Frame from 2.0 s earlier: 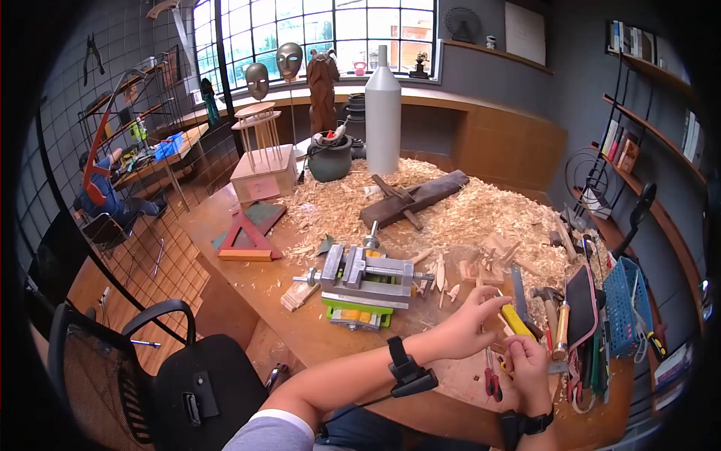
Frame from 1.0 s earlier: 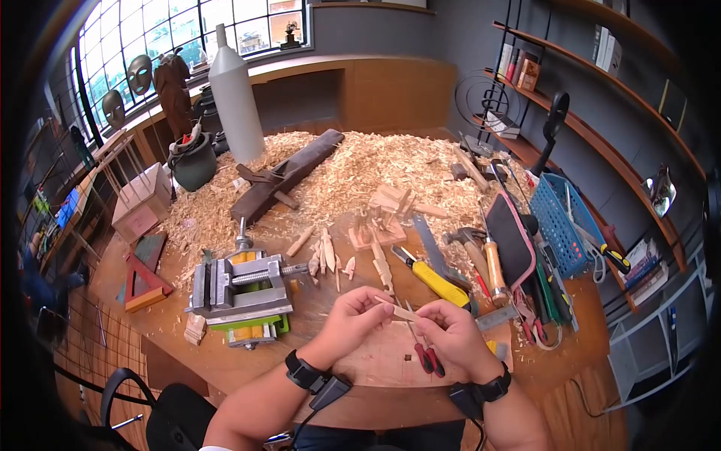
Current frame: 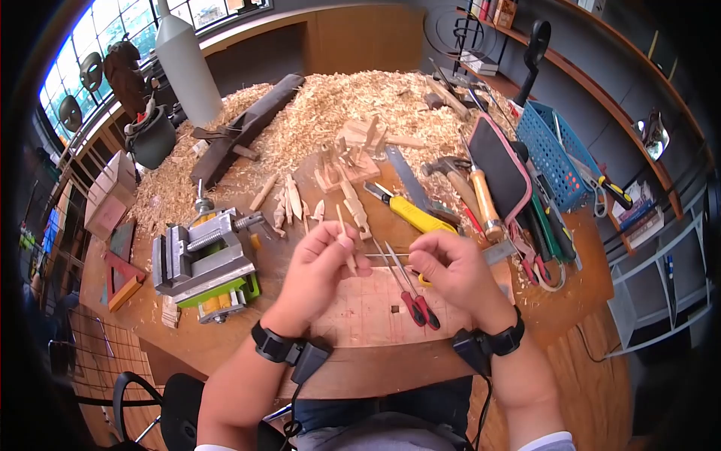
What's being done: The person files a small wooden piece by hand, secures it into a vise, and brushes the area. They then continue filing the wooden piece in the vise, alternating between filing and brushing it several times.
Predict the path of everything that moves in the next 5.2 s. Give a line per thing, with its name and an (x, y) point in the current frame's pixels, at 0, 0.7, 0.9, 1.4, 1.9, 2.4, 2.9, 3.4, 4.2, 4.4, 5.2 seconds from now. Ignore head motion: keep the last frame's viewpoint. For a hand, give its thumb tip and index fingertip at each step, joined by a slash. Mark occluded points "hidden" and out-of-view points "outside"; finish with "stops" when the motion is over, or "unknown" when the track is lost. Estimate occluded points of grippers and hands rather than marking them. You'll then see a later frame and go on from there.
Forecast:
small wooden piece: (346, 246) (349, 243) (348, 243) (348, 245) (341, 236) (347, 242) (351, 246) (357, 247) (361, 250) (381, 284) (347, 264)
red-handled flat needle file: (417, 295) (417, 295) (417, 295) (405, 279) (407, 286) (395, 277) (382, 267) (376, 259) (428, 247) (419, 250) (385, 259)
left hand: (353, 243)/(357, 234) (350, 260)/(348, 242) (350, 261)/(348, 242) (351, 263)/(348, 246) (341, 253)/(341, 243) (348, 258)/(347, 244) (350, 264)/(341, 258) (354, 267)/(348, 262) (357, 269)/(356, 255) (374, 293)/(379, 278) (345, 263)/(348, 253)
right hand: (411, 259)/(413, 258) (427, 284)/(433, 273) (433, 281)/(438, 269) (413, 294)/(417, 288) (415, 302)/(410, 288) (435, 258)/(428, 239) (400, 289)/(377, 262) (399, 284)/(379, 255) (407, 263)/(404, 254) (400, 267)/(400, 261) (387, 283)/(378, 270)

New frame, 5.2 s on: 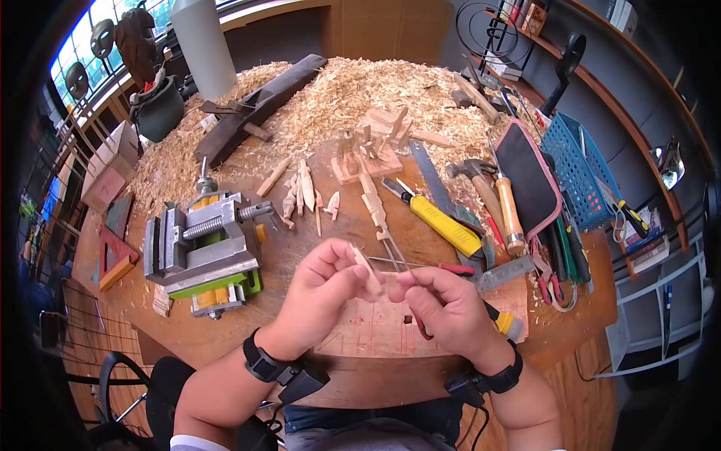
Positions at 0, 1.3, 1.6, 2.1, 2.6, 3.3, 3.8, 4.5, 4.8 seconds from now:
red-handled flat needle file: (403, 265) (384, 269) (381, 266) (389, 266) (398, 256) (392, 256) stops
left hand: (364, 269)/(368, 258) (366, 270)/(362, 270) (368, 270)/(362, 271) (368, 274)/(361, 273) (370, 272)/(362, 269) (371, 270)/(364, 266) (370, 272)/(361, 260) (372, 274)/(369, 266) (369, 271)/(368, 265)
right hand: (407, 295)/(397, 279) (416, 299)/(393, 271) (415, 297)/(392, 272) (424, 297)/(402, 275) (427, 290)/(411, 263) (422, 289)/(404, 263) (424, 295)/(403, 271) stops

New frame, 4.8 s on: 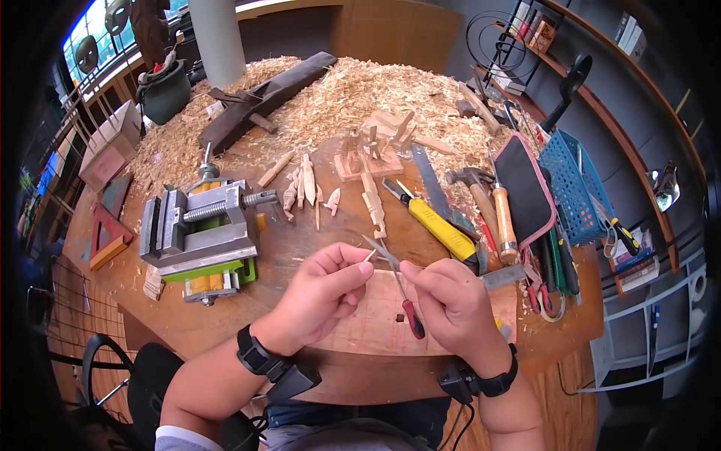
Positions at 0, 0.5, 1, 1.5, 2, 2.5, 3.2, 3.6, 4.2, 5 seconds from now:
small wooden piece: (368, 257) (369, 260) (372, 259) (380, 270) (372, 260) (373, 262) (380, 274) (366, 272) (381, 271) (379, 281)
red-handled flat needle file: (390, 257) (388, 262) (393, 274) (409, 269) (392, 276) (396, 277) (393, 284) (405, 280) (408, 293) (394, 304)
left hand: (368, 266)/(366, 260) (368, 266)/(370, 262) (371, 271)/(372, 255) (375, 283)/(386, 270) (365, 271)/(372, 259) (371, 276)/(376, 258) (373, 287)/(374, 266) (373, 285)/(375, 259) (370, 282)/(379, 270) (371, 285)/(383, 272)
right hand: (419, 292)/(403, 267) (420, 294)/(403, 270) (421, 295)/(405, 275) (428, 291)/(416, 272) (417, 296)/(402, 278) (421, 297)/(409, 281) (414, 302)/(402, 288) (429, 295)/(421, 282) (427, 308)/(418, 295) (413, 315)/(406, 306)

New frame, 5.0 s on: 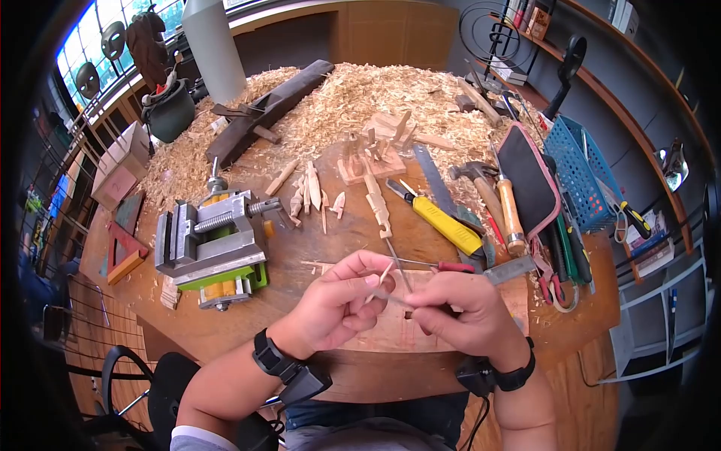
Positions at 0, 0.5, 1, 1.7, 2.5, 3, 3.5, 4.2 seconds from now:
small wooden piece: (382, 278) (367, 273) (371, 265) (391, 278) (378, 274) (380, 272) (391, 280) (382, 269)
red-handled flat needle file: (397, 300) (396, 272) (399, 270) (390, 280) (399, 287) (402, 293) (400, 303) (436, 268)
left hand: (374, 283)/(385, 269) (361, 265)/(377, 253) (362, 263)/(377, 251) (376, 283)/(393, 272) (365, 285)/(380, 268) (371, 281)/(383, 269) (385, 290)/(393, 276) (376, 276)/(384, 269)
right hand: (416, 311)/(408, 301) (421, 296)/(407, 274) (428, 291)/(410, 273) (419, 303)/(399, 286) (426, 304)/(413, 293) (429, 307)/(419, 301) (428, 315)/(419, 308) (446, 273)/(441, 259)

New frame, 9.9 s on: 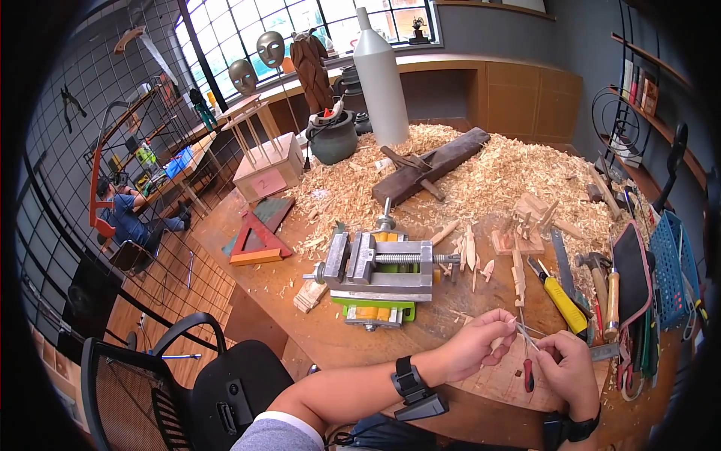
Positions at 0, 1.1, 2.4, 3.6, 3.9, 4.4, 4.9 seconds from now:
small wooden piece: (513, 322) hidden (518, 327) (519, 322) (533, 337) hidden hidden
left hand: (511, 321)/(510, 328) (512, 327)/(515, 322) (511, 330)/(524, 324) (512, 327)/(524, 319) (523, 343)/(533, 335) (526, 356)/(532, 357) (316, 279)/(345, 265)
right hand: (540, 354)/(541, 348) (548, 347)/(548, 339) (534, 358)/(532, 344) (543, 354)/(542, 341) (538, 357)/(536, 345) (526, 362)/(533, 356) (504, 358)/(506, 358)

